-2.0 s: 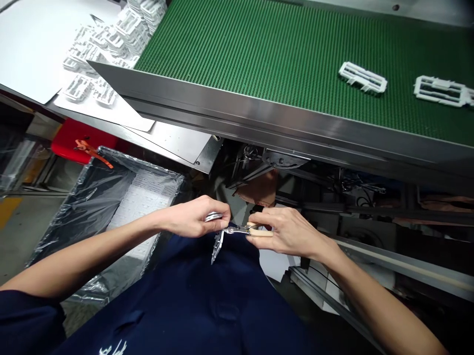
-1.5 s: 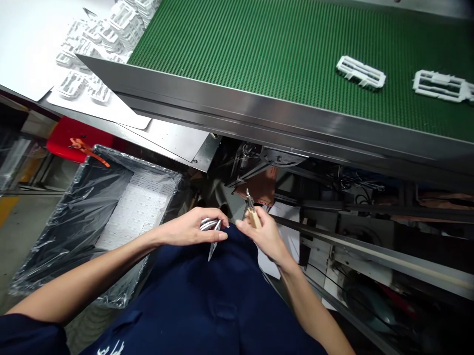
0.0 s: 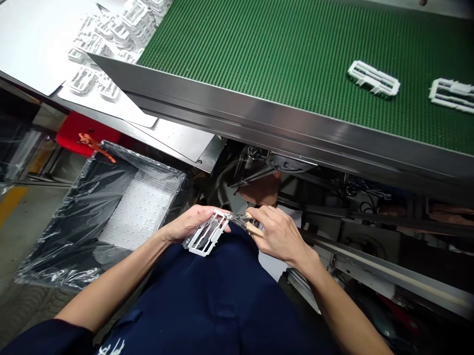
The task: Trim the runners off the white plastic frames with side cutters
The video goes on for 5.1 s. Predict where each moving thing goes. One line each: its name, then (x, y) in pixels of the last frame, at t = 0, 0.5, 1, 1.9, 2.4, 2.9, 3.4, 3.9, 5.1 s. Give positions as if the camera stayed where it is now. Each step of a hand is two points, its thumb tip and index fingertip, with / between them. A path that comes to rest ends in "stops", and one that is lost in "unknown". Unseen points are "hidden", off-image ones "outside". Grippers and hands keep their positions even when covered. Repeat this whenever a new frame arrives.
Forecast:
side cutters with tan handles: (247, 223) (248, 226) (254, 206) (246, 205) (244, 211) (275, 185) (375, 49) (245, 223) (267, 187)
stack of white plastic frames: (194, 237) (193, 238) (197, 226) (204, 218) (205, 215) (208, 223) (203, 234) (191, 230) (208, 219)
white plastic frame: (210, 233) (208, 236) (212, 219) (219, 205) (215, 211) hidden hidden hidden hidden
white plastic frame: (374, 79) (374, 79) (374, 79) (374, 79) (374, 79) (374, 79) (360, 62) (224, 231) (231, 201)
left hand: (213, 211)/(230, 215) (213, 215)/(229, 218) (210, 196)/(226, 197) (209, 184)/(222, 180) (200, 175)/(222, 181) (218, 196)/(220, 203) (220, 208)/(215, 215) (222, 213)/(226, 215) (225, 205)/(219, 197)
right hand: (251, 224)/(248, 218) (254, 226)/(251, 227) (242, 213)/(244, 218) (229, 216)/(234, 213) (227, 220)/(233, 217) (270, 197)/(269, 195) (363, 76)/(383, 59) (244, 240)/(235, 221) (247, 194)/(252, 191)

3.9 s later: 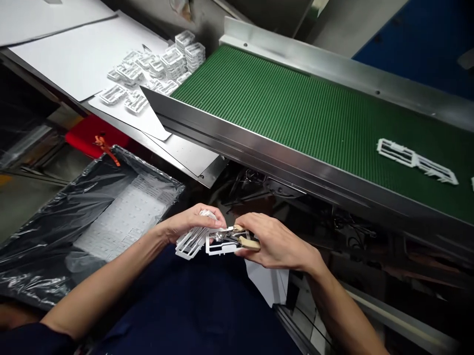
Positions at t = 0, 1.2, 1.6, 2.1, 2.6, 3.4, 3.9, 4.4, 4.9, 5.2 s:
side cutters with tan handles: (241, 237) (263, 207) (264, 204) (257, 207) (244, 214) (240, 225) (237, 227) (248, 217) (257, 222) (251, 224)
stack of white plastic frames: (193, 238) (207, 230) (208, 230) (204, 229) (200, 235) (200, 240) (199, 241) (199, 239) (206, 231) (199, 227)
white plastic frame: (223, 242) (231, 215) (231, 216) (227, 222) (223, 236) (220, 243) (218, 244) (219, 239) (232, 229) (229, 238)
left hand: (223, 224)/(225, 227) (225, 218)/(220, 211) (223, 213)/(220, 213) (225, 214)/(227, 210) (227, 229)/(231, 227) (224, 235)/(224, 236) (224, 236)/(228, 236) (224, 231)/(228, 229) (228, 214)/(227, 217) (228, 223)/(226, 226)
right hand: (239, 253)/(233, 234) (246, 211)/(250, 209) (246, 209)/(251, 205) (241, 213)/(246, 210) (244, 223)/(240, 223) (246, 232)/(243, 235) (244, 233)/(246, 235) (249, 226)/(250, 229) (238, 227)/(243, 227) (235, 234)/(241, 233)

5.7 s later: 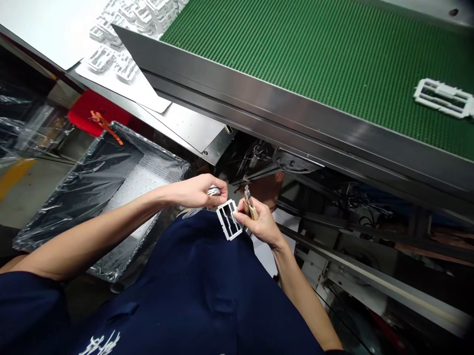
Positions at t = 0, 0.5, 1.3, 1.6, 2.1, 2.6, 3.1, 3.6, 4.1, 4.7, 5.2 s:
side cutters with tan handles: (250, 203) (243, 217) (251, 223) (251, 222) (257, 211) (243, 212) (262, 197) (261, 204) (252, 203) (260, 211) (263, 211)
stack of white plastic frames: (201, 201) (207, 206) (215, 207) (216, 209) (214, 204) (203, 210) (198, 208) (199, 206) (212, 203) (213, 205) (215, 201)
white plastic frame: (230, 220) (218, 234) (221, 236) (221, 236) (221, 232) (230, 221) (220, 207) (221, 203) (231, 198) (246, 201) (247, 201)
left hand: (228, 203)/(221, 206) (224, 216)/(222, 220) (227, 216)/(225, 221) (228, 218)/(226, 222) (230, 212)/(224, 215) (227, 204)/(235, 197) (211, 189)/(227, 183) (208, 190)/(223, 179) (232, 184)/(233, 181) (231, 182)/(233, 186) (222, 177)/(230, 178)
right hand: (236, 214)/(241, 213) (231, 226)/(230, 219) (261, 224)/(255, 217) (265, 222)/(264, 223) (245, 222)/(251, 220) (222, 222)/(234, 216) (245, 201)/(251, 203) (243, 210)/(247, 210) (231, 210)/(240, 203) (258, 201)/(248, 205) (259, 201)/(248, 202)

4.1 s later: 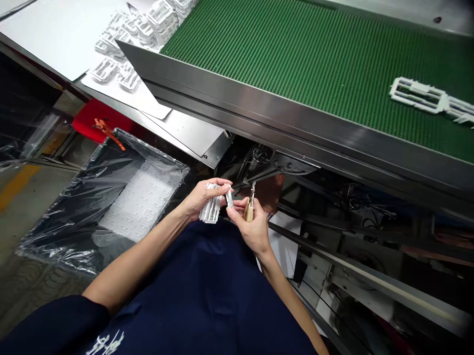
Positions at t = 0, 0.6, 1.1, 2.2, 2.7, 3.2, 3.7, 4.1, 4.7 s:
side cutters with tan handles: (250, 205) (259, 213) (261, 212) (309, 184) outside (468, 34) (295, 168) (287, 182) (269, 177)
white plastic frame: (230, 200) (245, 203) (245, 203) hidden hidden hidden hidden hidden hidden
white plastic frame: (418, 96) (418, 96) (418, 96) (418, 96) (418, 96) (432, 75) (251, 185) (240, 191) (241, 191)
left hand: (231, 187)/(232, 183) (230, 185)/(232, 189) (220, 180)/(229, 181) unknown
right hand: (230, 212)/(239, 205) (257, 203)/(246, 207) (257, 203)/(247, 204) (303, 197)/(306, 181) outside (449, 79)/(458, 61) (265, 181)/(272, 180) (267, 184)/(271, 187) (247, 185)/(254, 182)

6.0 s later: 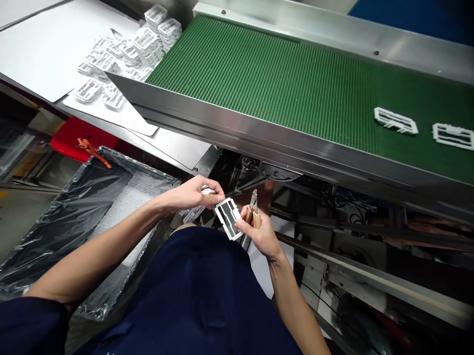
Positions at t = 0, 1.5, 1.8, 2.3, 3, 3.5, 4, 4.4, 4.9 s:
side cutters with tan handles: (253, 210) (240, 238) (239, 237) (239, 233) (259, 210) (263, 206) (261, 206) (236, 208) (231, 214)
stack of white plastic frames: (196, 206) (205, 222) (207, 221) (207, 221) (209, 207) (208, 220) (215, 223) (220, 223) (215, 223)
white plastic frame: (230, 219) (211, 249) (212, 248) (212, 249) (253, 236) (257, 228) (255, 226) hidden hidden
left hand: (227, 200)/(225, 203) (219, 230)/(216, 236) (218, 231)/(217, 237) (219, 231)/(216, 235) (218, 214)/(225, 203) (226, 206)/(227, 203) (231, 206)/(232, 203) (232, 204)/(232, 208) (214, 199)/(221, 201)
right hand: (237, 221)/(243, 219) (250, 242)/(245, 235) (252, 238)/(248, 235) (254, 233)/(250, 234) (261, 222)/(248, 224) (266, 207)/(250, 217) (265, 207)/(245, 216) (225, 209)/(233, 211) (217, 218)/(226, 217)

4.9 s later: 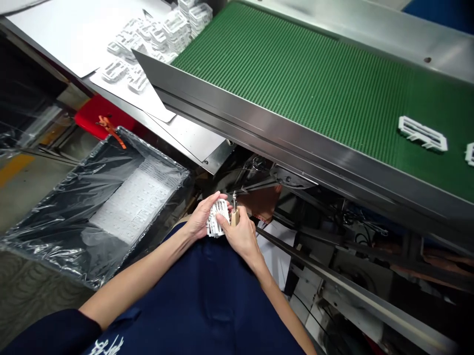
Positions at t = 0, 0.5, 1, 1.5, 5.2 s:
side cutters with tan handles: (235, 211) (221, 198) (156, 186) hidden (185, 113)
stack of white plastic frames: (217, 218) (201, 209) (145, 185) (66, 102) (152, 212)
left hand: (220, 193)/(226, 197) (188, 189)/(191, 184) (149, 177)/(154, 179) (77, 96)/(73, 97) (157, 207)/(156, 207)
right hand: (220, 213)/(229, 213) (202, 209)/(213, 205) (152, 193)/(151, 181) unknown

